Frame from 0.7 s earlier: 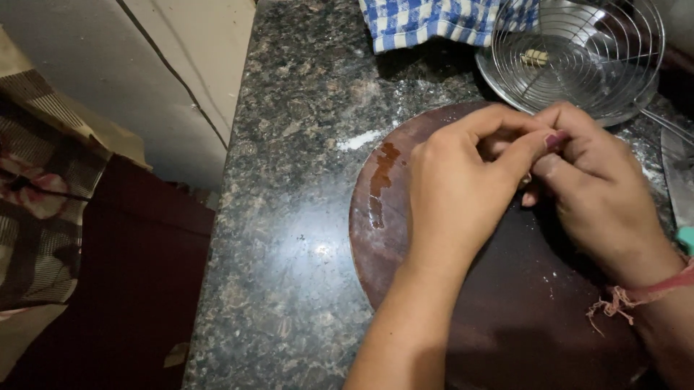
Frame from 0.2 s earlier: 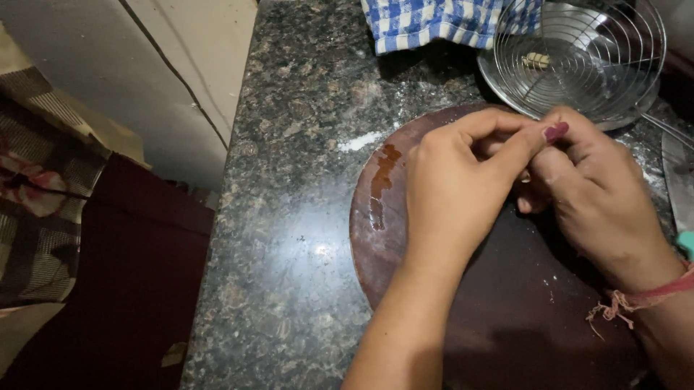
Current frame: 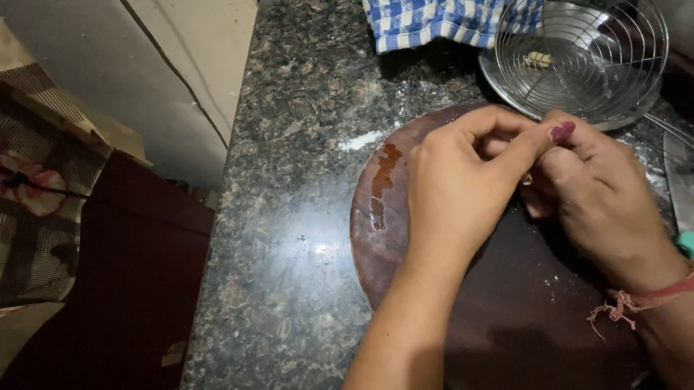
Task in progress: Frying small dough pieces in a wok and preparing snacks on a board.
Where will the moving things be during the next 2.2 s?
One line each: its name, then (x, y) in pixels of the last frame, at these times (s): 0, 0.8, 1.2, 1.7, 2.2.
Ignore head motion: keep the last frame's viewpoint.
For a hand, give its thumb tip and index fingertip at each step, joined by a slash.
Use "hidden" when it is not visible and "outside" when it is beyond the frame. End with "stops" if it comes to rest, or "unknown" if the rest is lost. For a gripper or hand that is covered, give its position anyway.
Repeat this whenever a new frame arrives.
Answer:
left hand: (555, 126)/(539, 133) (535, 123)/(527, 157) (531, 122)/(533, 156) (540, 130)/(520, 152) (557, 113)/(531, 166)
right hand: (544, 148)/(523, 160) (534, 151)/(524, 172) (552, 147)/(539, 178) (551, 145)/(529, 171) (590, 111)/(559, 193)

